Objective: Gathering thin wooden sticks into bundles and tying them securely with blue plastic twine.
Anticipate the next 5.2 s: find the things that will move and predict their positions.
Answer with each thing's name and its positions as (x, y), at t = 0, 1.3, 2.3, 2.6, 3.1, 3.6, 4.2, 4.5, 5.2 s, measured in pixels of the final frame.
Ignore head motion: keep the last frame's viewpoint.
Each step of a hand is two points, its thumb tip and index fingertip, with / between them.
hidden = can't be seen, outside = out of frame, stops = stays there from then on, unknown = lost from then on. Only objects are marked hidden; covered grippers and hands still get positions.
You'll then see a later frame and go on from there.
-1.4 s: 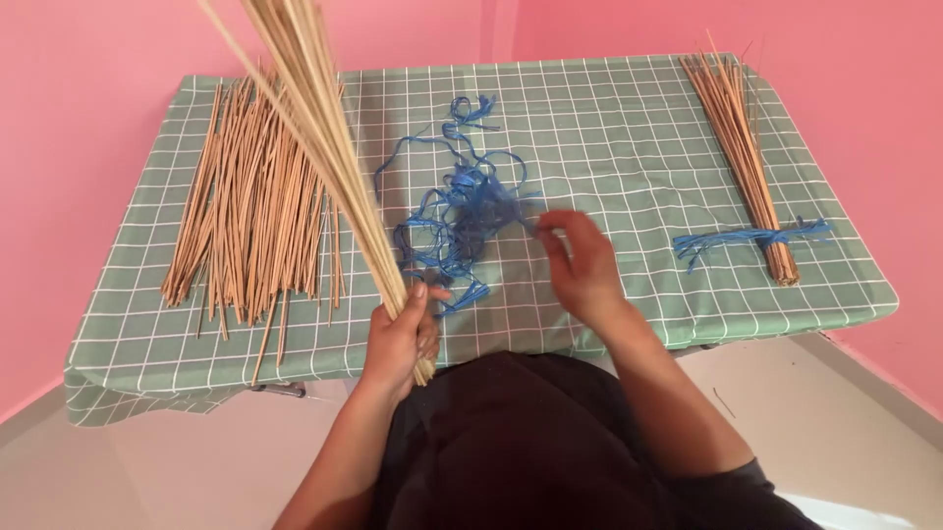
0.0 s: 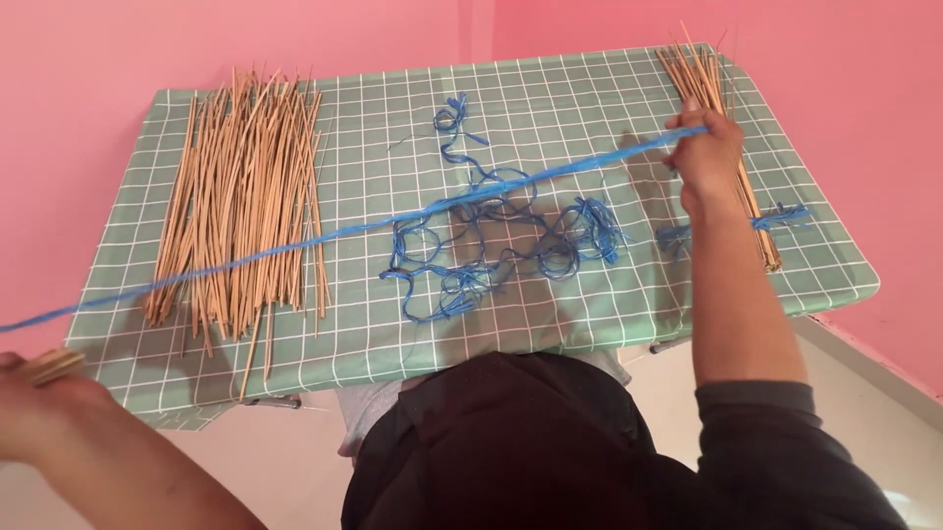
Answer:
large bundle of thin wooden sticks: hidden (371, 126) (296, 165) (312, 173) (402, 152) (654, 134) (645, 129) (650, 153) (636, 166)
long strand of blue twine: (398, 219) (667, 276) stops
frayed tangle of blue twine: (586, 233) (586, 233) (553, 244) (590, 229) (595, 217) (593, 238) stops
right hand: (683, 102)/(668, 123) (501, 277)/(494, 247) (565, 189)/(548, 178) (748, 61)/(724, 23) (622, 178)/(604, 166) (509, 300)/(519, 216) (519, 237)/(515, 227) (537, 229)/(537, 225) (537, 231)/(532, 240)

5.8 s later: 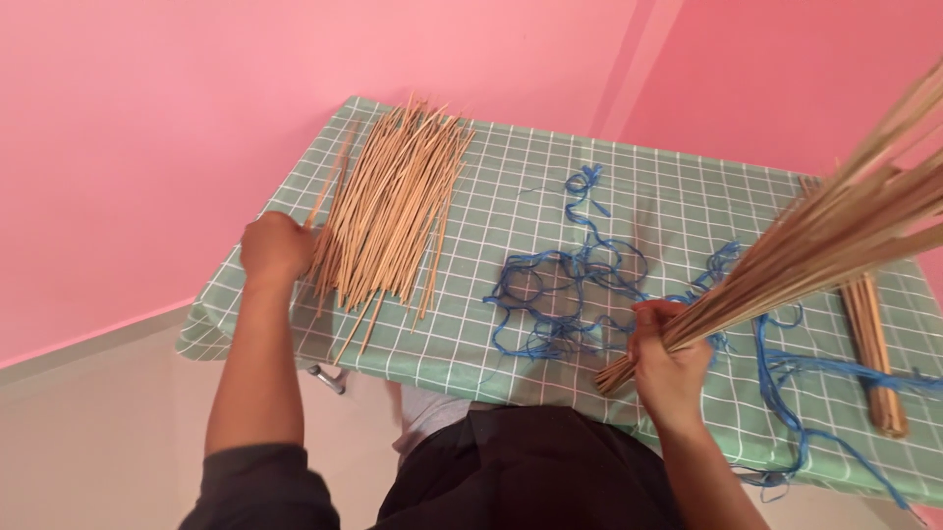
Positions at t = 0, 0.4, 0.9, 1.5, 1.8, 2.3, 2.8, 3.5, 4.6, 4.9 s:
large bundle of thin wooden sticks: (796, 253) (807, 220) (777, 218) (754, 227) (749, 225) (743, 222) (744, 226) (751, 216) (798, 246) (772, 242)
small bunch of thin wooden sticks: (330, 180) (329, 128) (409, 181) (348, 248) (434, 190) (413, 199) (391, 189) (520, 199) (706, 237) hidden
left hand: (310, 232)/(295, 238) (348, 246)/(360, 263) (412, 277)/(418, 274) (412, 298)/(420, 298) (425, 298)/(405, 313) (404, 288)/(394, 302) (445, 272)/(451, 277) (521, 299)/(539, 306) (640, 349)/(635, 356) (626, 364)/(626, 359)
right hand: (642, 305)/(637, 305) (636, 303)/(631, 301) (628, 303)/(621, 300) (626, 302)/(618, 299) (622, 304)/(616, 300) (617, 307)/(610, 302) (618, 307)/(610, 303) (629, 300)/(615, 295) (631, 325)/(643, 293) (629, 308)/(627, 302)

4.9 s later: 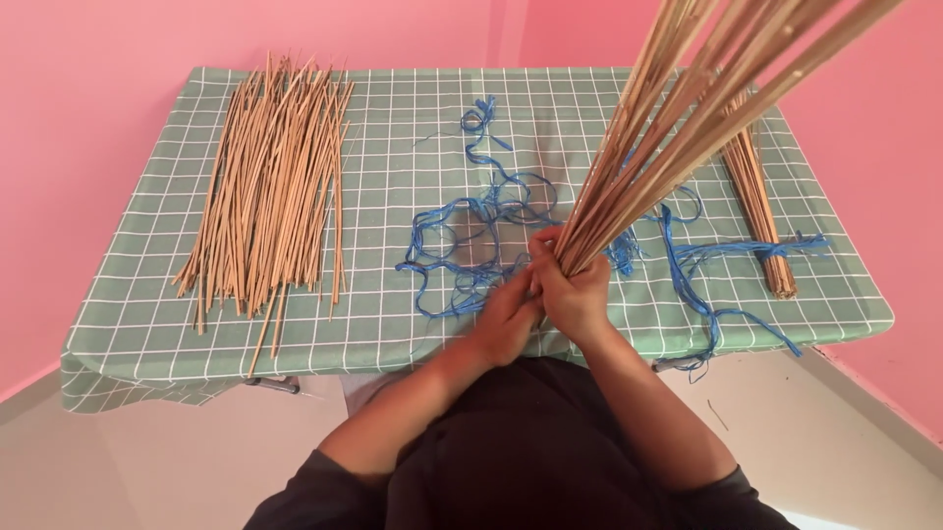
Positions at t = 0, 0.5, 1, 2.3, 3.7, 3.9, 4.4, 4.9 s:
large bundle of thin wooden sticks: (656, 147) (635, 133) (443, 150) (527, 138) (214, 117) (264, 109) (318, 130) (668, 189)
long strand of blue twine: (688, 294) (688, 294) (692, 252) (576, 208) (456, 266) (447, 216) (490, 213) (457, 205)
left hand: (547, 299)/(548, 294) (574, 290)/(553, 261) (511, 273)/(524, 266) (539, 274)/(537, 283) (281, 241)/(283, 239) (299, 230)/(301, 231) (397, 199)/(415, 230) (542, 298)/(536, 310)
right hand: (538, 244)/(535, 239) (531, 244)/(539, 224) (666, 217)/(679, 189) (644, 129)/(654, 104) (704, 215)/(705, 176) (688, 230)/(685, 193) (581, 245)/(561, 247) (500, 292)/(513, 273)

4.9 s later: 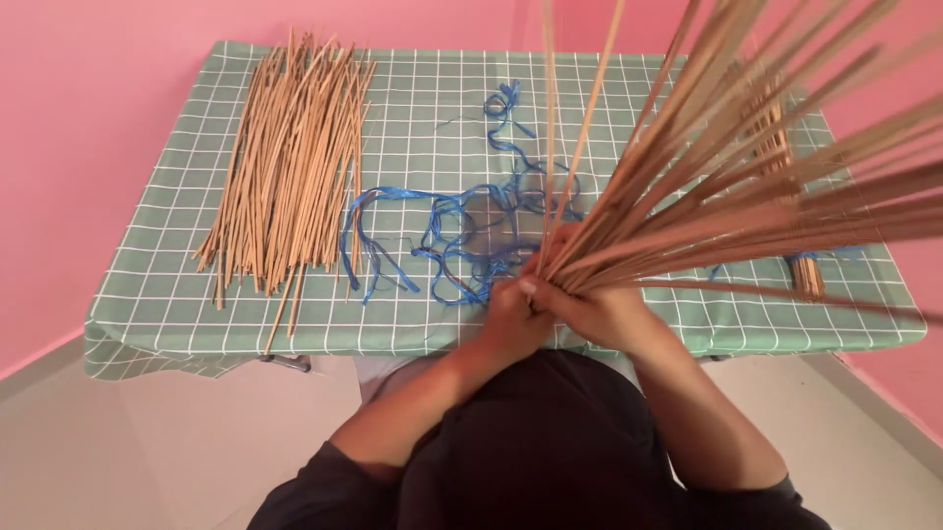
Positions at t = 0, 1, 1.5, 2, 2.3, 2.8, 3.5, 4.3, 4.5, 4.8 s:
large bundle of thin wooden sticks: (700, 184) (281, 192) (388, 147) (397, 157) (358, 174) (353, 238) (365, 307) (399, 300) (411, 257) (358, 302)
long strand of blue twine: (442, 199) (442, 199) (442, 199) (442, 199) (442, 199) (442, 199) (534, 180) (491, 195) (491, 163) (532, 198)
left hand: (559, 291)/(553, 303) (459, 224)/(489, 280) (524, 257)/(544, 248) (537, 256)/(564, 253) (530, 279)/(517, 252) (515, 344)/(532, 251) (484, 307)/(480, 293) (513, 279)/(515, 292) (495, 254)/(490, 265) (501, 242)/(484, 277)
right hand: (520, 283)/(533, 264) (539, 317)/(541, 263) (507, 336)/(520, 329) (511, 334)/(509, 331) (531, 322)/(535, 316) (547, 311)/(558, 294) (670, 237)/(680, 167) (564, 217)/(566, 175) (569, 201)/(574, 182) (564, 215)/(562, 169)

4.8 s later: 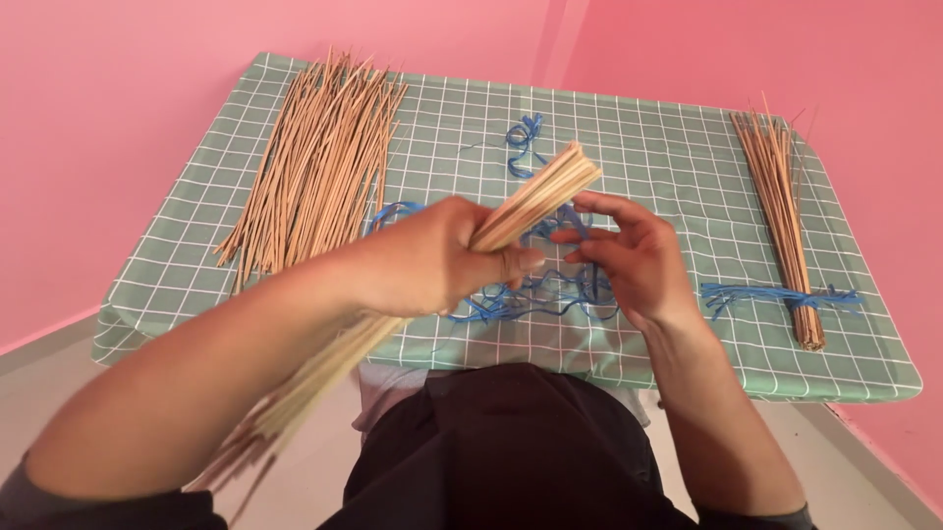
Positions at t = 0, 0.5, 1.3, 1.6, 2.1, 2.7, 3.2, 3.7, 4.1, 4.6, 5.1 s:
large bundle of thin wooden sticks: (390, 306) (437, 373) (447, 378) (431, 368) (420, 333) (420, 339) (345, 311) (382, 310) (356, 330) (383, 355) (387, 343)
long strand of blue twine: (553, 224) (506, 217) (501, 235) (492, 236) (502, 287) (512, 285) (516, 295) (507, 276) (525, 308) (526, 323) (532, 312)
left hand: (530, 261)/(509, 294) (534, 306)/(528, 330) (555, 298)/(549, 294) (540, 298)/(535, 296) (494, 299)/(503, 288) (517, 303)/(512, 306) (458, 325)/(471, 328) (487, 298)/(475, 304) (487, 331)/(483, 325) (489, 340)/(487, 345) (499, 326)/(491, 331)
right hand: (581, 242)/(583, 200) (561, 258)/(563, 220) (529, 305)/(552, 265) (531, 328)/(550, 264) (556, 309)/(538, 297) (547, 327)/(532, 299) (559, 288)/(547, 276) (529, 275)/(525, 283) (550, 234)/(547, 228) (566, 266)/(559, 258) (541, 301)/(538, 290)

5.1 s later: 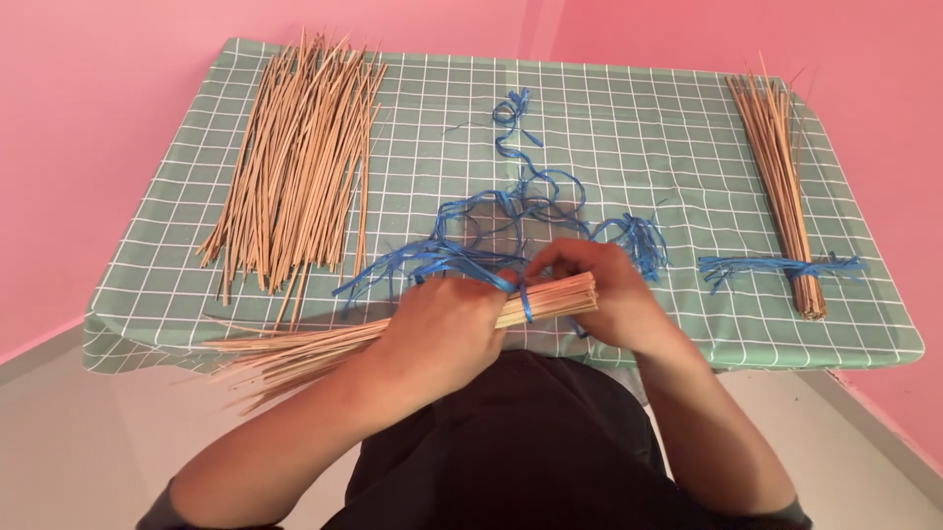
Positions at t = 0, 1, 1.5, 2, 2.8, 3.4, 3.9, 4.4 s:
large bundle of thin wooden sticks: (376, 339) (345, 277) (314, 278) (325, 253) (311, 272) (320, 267) (333, 272) (341, 303)
long strand of blue twine: (525, 299) (534, 311) (494, 243) (529, 297) (504, 263) (522, 295) (531, 312) (520, 291)
left hand: (490, 316)/(483, 321) (479, 258)/(492, 283) (464, 241)/(459, 267) (495, 265)/(480, 286) (480, 250)/(472, 271) (496, 283)/(489, 297) (497, 292)/(498, 310) (486, 276)/(492, 268)
right hand: (534, 287)/(529, 276) (537, 245)/(534, 238) (514, 343)/(504, 339) (536, 251)/(521, 245) (528, 325)/(530, 327) (564, 318)/(562, 319) (569, 339)/(571, 345) (518, 338)/(525, 356)

